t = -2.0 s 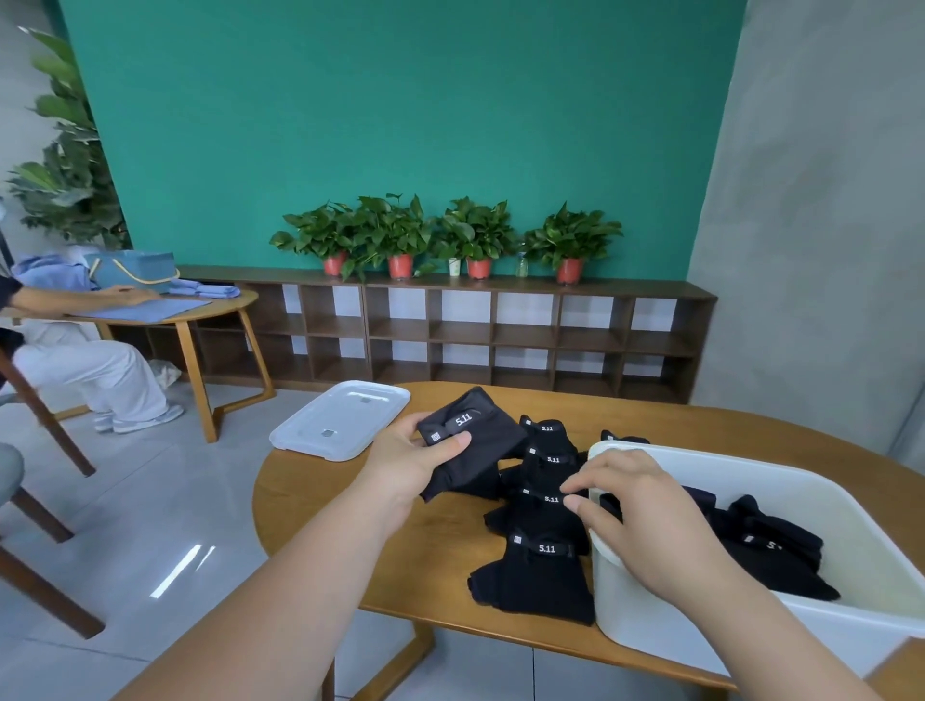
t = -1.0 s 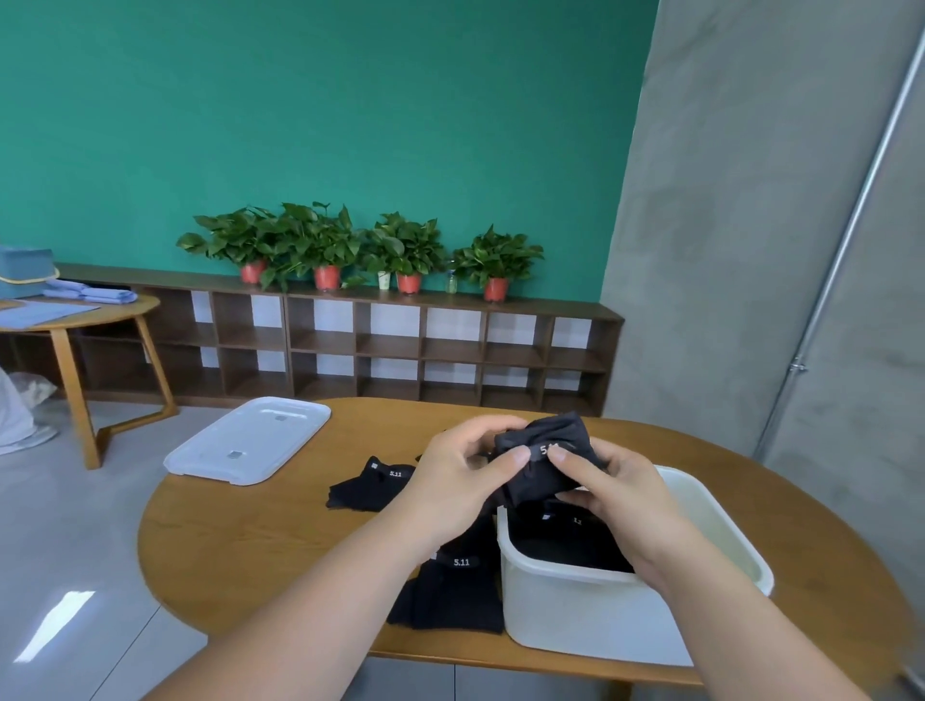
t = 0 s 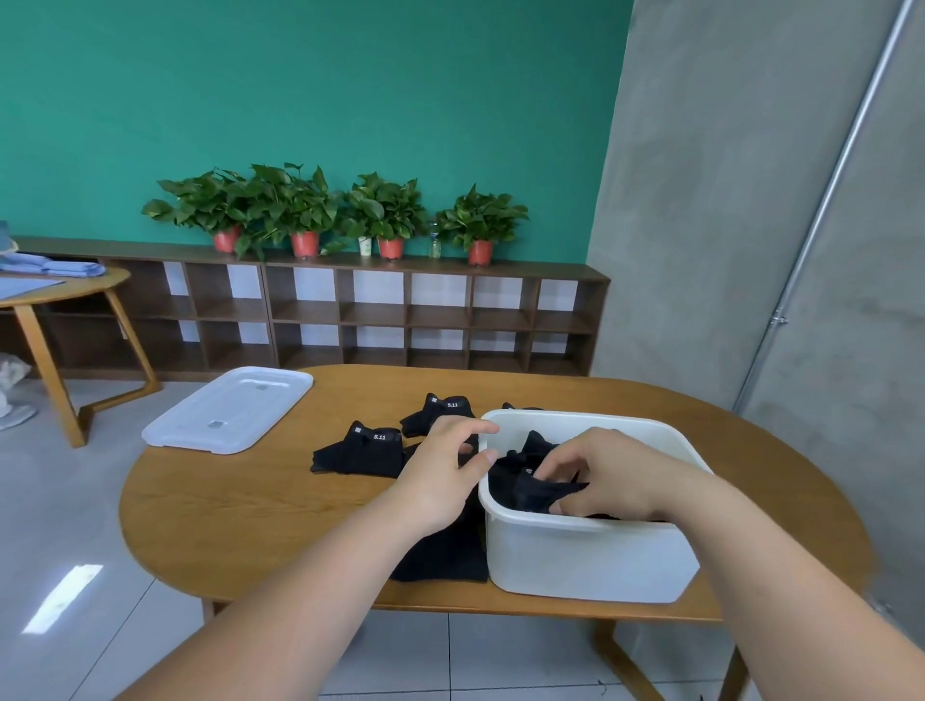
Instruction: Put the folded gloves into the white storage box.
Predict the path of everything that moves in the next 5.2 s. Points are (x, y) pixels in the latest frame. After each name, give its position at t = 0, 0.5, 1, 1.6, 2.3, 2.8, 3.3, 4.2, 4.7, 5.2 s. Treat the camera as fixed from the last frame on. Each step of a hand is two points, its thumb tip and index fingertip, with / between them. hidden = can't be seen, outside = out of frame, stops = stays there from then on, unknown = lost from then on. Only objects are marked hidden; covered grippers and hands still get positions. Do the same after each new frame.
folded black gloves: (447, 554) (447, 554) (447, 554) (447, 554) (444, 565) (426, 530) (460, 415) (647, 438) (691, 481) (677, 502)
left hand: (489, 449)/(498, 426) (491, 447)/(497, 427) (486, 452)/(508, 435) (426, 488)/(437, 464) (437, 569)/(443, 521) (425, 540)/(422, 503) (449, 427)/(431, 392) (545, 464)/(520, 399) (534, 462)/(513, 416) (535, 463)/(515, 417)
right hand: (552, 510)/(533, 496) (550, 517)/(544, 512) (551, 507)/(557, 506) (505, 468)/(490, 443) (503, 469)/(489, 444) (503, 471)/(489, 444) (503, 455)/(496, 445) (643, 424)/(649, 409) (680, 482)/(660, 461) (669, 506)/(659, 495)

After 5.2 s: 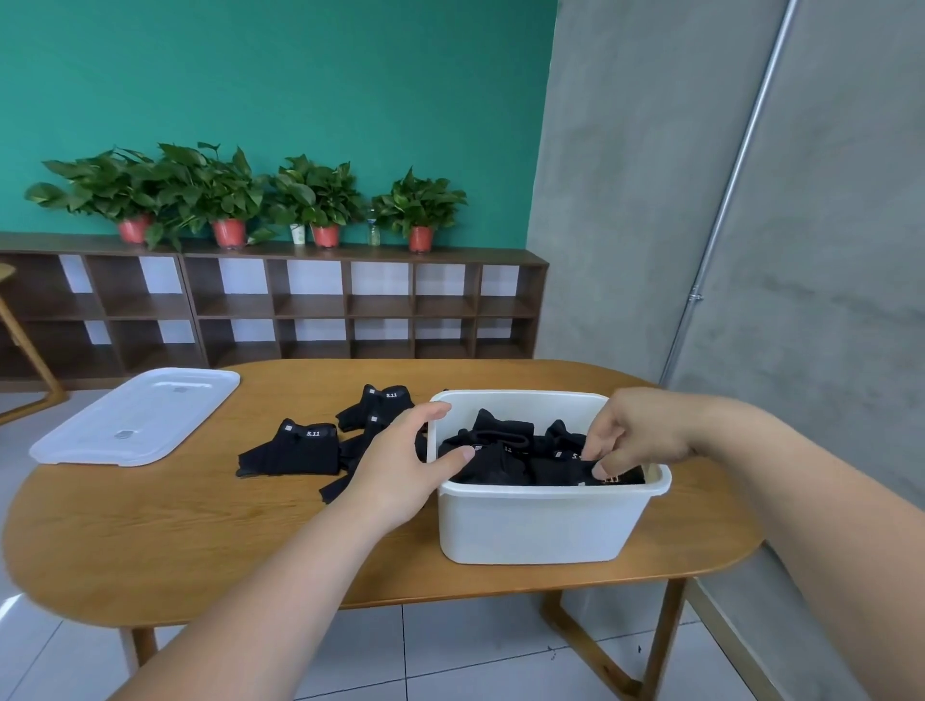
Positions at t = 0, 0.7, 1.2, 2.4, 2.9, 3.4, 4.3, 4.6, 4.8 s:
folded black gloves: (596, 473) (570, 475) hidden hidden hidden hidden hidden hidden hidden
folded black gloves: (295, 449) (295, 449) (295, 449) (259, 463) (257, 464) (260, 438) (510, 376) (493, 423) (477, 439)
left hand: (467, 447)/(447, 402) (470, 445)/(450, 405) (423, 439)/(423, 412) (273, 470)/(279, 472) (275, 468)/(241, 441) (266, 449)/(236, 408) (448, 413)/(440, 359) (444, 441)/(440, 395) (442, 442)/(440, 398)
right hand: (594, 477)/(585, 467) (603, 483)/(594, 487) (450, 413)/(436, 394) (426, 442)/(426, 407) (425, 443)/(425, 407) (421, 441)/(424, 408) (533, 368)/(530, 359) (515, 412)/(524, 402) (494, 435)/(502, 445)

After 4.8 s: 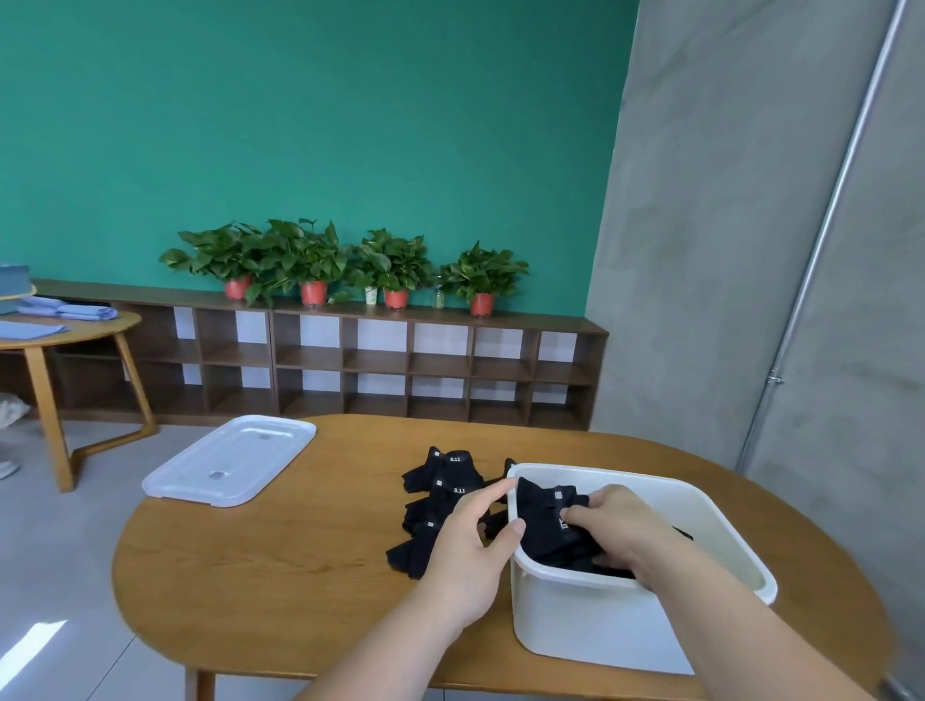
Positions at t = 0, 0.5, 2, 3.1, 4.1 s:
folded black gloves: (412, 552) (412, 552) (414, 574) (407, 543) (567, 461)
left hand: (515, 518)/(515, 473) (515, 519)/(513, 478) (422, 594)/(428, 585) (407, 550)/(395, 513) (527, 493)/(529, 442)
right hand: (566, 515)/(574, 527) (546, 553)/(534, 518) (498, 512)/(495, 488) (492, 512)/(494, 490) (582, 453)/(570, 430)

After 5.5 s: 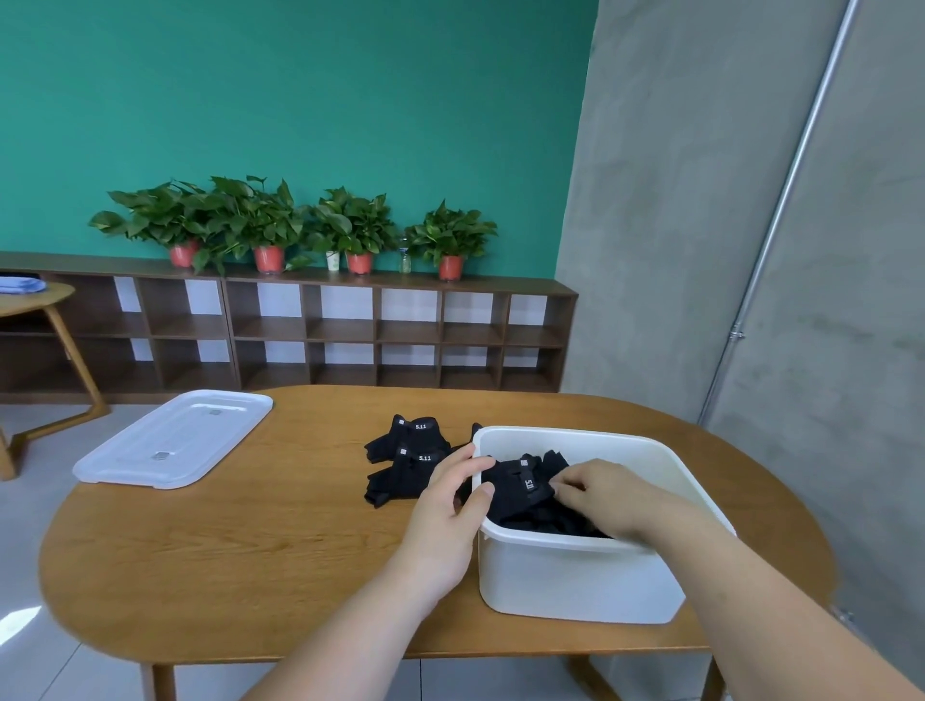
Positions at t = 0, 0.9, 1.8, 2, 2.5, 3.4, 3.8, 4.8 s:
folded black gloves: (405, 478) (405, 478) (416, 472) (408, 476) (367, 522) (394, 486) (471, 433) (637, 490)
left hand: (484, 485)/(498, 459) (493, 489)/(500, 463) (437, 509)/(427, 465) (432, 505)/(418, 468) (373, 524)/(367, 544) (379, 485)/(379, 442) (456, 449)/(461, 395) (496, 486)/(504, 451)
right hand: (554, 488)/(561, 508) (531, 454)/(563, 466) (476, 467)/(476, 436) (477, 467)/(478, 435) (475, 468)/(477, 437) (473, 470)/(478, 437) (493, 429)/(479, 428) (656, 477)/(667, 477)

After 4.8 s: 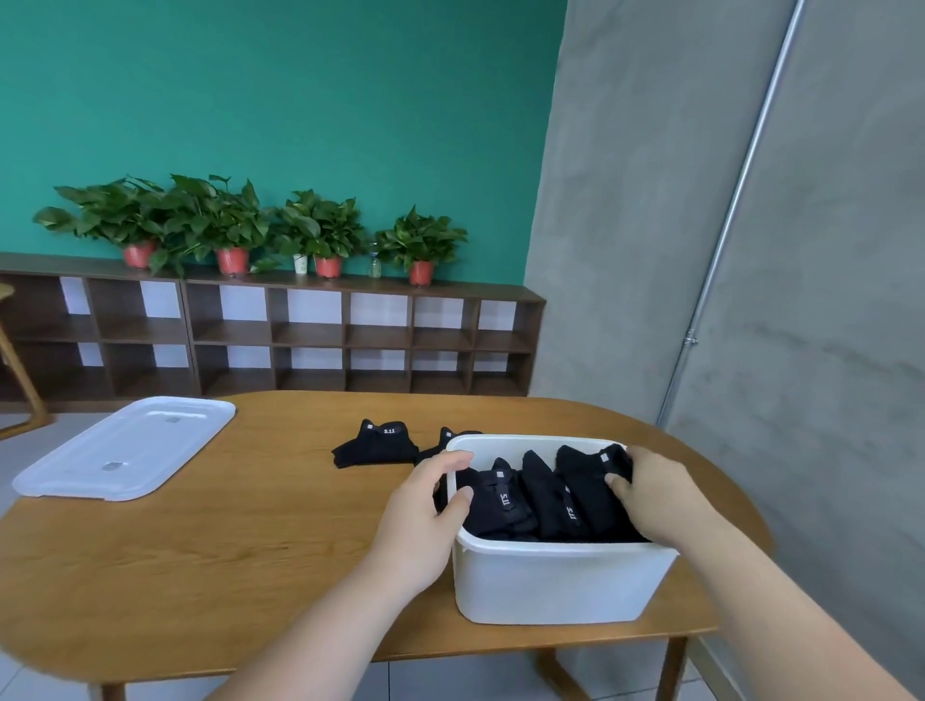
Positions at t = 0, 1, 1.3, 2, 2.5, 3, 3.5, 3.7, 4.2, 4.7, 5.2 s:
folded black gloves: (439, 495) (439, 495) (439, 495) (463, 495) (430, 524) (430, 525) (434, 475) (461, 428) (568, 411) (556, 459) (533, 474)
left hand: (463, 488)/(471, 454) (529, 492)/(533, 459) (505, 490)/(515, 462) (479, 518)/(474, 478) (428, 525)/(434, 529) (428, 528)/(422, 497) (421, 478)/(423, 448) (441, 440)/(447, 406) (514, 432)/(512, 390) (514, 474)/(502, 443) (517, 479)/(506, 446)
right hand: (614, 476)/(624, 476) (590, 470)/(586, 438) (549, 484)/(542, 447) (539, 481)/(529, 446) (530, 482)/(521, 448) (510, 478)/(501, 448) (532, 439)/(523, 423) (554, 409)/(547, 395) (574, 405)/(574, 391) (559, 445)/(575, 397) (530, 481)/(521, 454)

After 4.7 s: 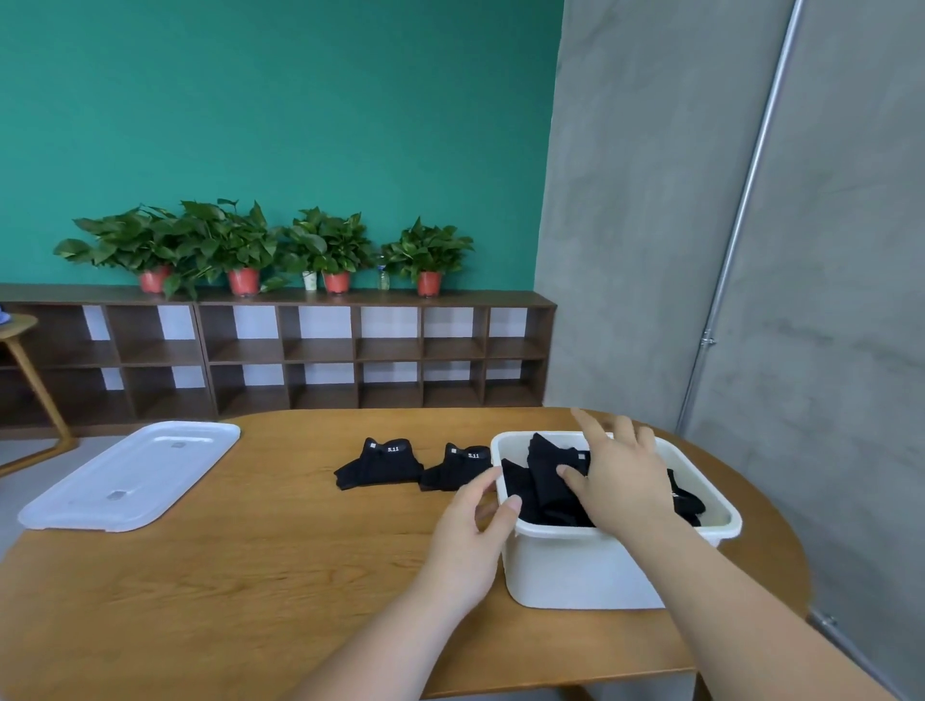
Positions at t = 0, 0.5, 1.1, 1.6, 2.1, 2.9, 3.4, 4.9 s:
folded black gloves: (561, 477) (537, 493) (548, 489) (548, 489) (548, 489) (548, 489) (548, 489) hidden
folded black gloves: (460, 468) (460, 468) (460, 468) (477, 436) (461, 472) (385, 576) (383, 580) (563, 480)
left hand: (514, 497)/(502, 462) (518, 501)/(506, 465) (507, 492)/(503, 465) (503, 495)/(481, 453) (492, 534)/(479, 492) (395, 564)/(385, 542) (375, 571)/(388, 529) (471, 497)/(473, 464)
right hand: (564, 462)/(578, 410) (534, 501)/(526, 472) (543, 484)/(533, 468) (543, 487)/(531, 467) (545, 485)/(526, 464) (481, 486)/(462, 474) (481, 466)/(469, 447) (584, 445)/(596, 416)

